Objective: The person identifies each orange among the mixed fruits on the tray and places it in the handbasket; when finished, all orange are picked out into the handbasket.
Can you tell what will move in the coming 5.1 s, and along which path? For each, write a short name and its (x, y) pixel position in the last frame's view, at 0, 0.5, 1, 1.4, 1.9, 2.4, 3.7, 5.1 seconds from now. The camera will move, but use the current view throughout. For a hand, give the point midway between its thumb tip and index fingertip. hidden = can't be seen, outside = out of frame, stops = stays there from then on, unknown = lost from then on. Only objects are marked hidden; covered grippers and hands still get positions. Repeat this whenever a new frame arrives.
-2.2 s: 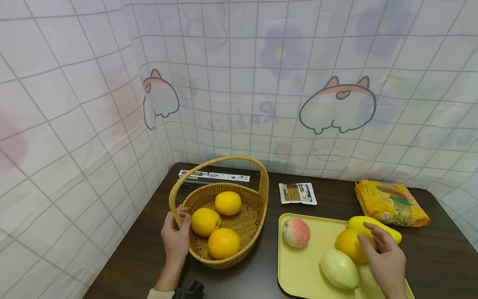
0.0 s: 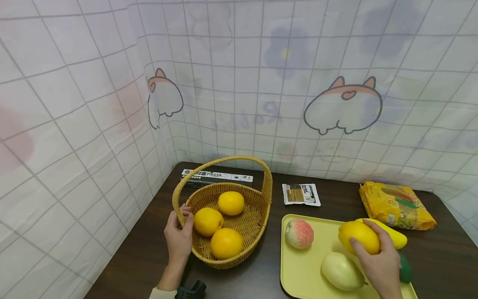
yellow-orange citrus fruit: (359, 238) (328, 233) (295, 227) (277, 226) (261, 222) (251, 218) (242, 221) (246, 224)
right hand: (352, 224) (320, 221) (287, 217) (270, 217) (255, 213) (244, 210) (238, 212) unknown

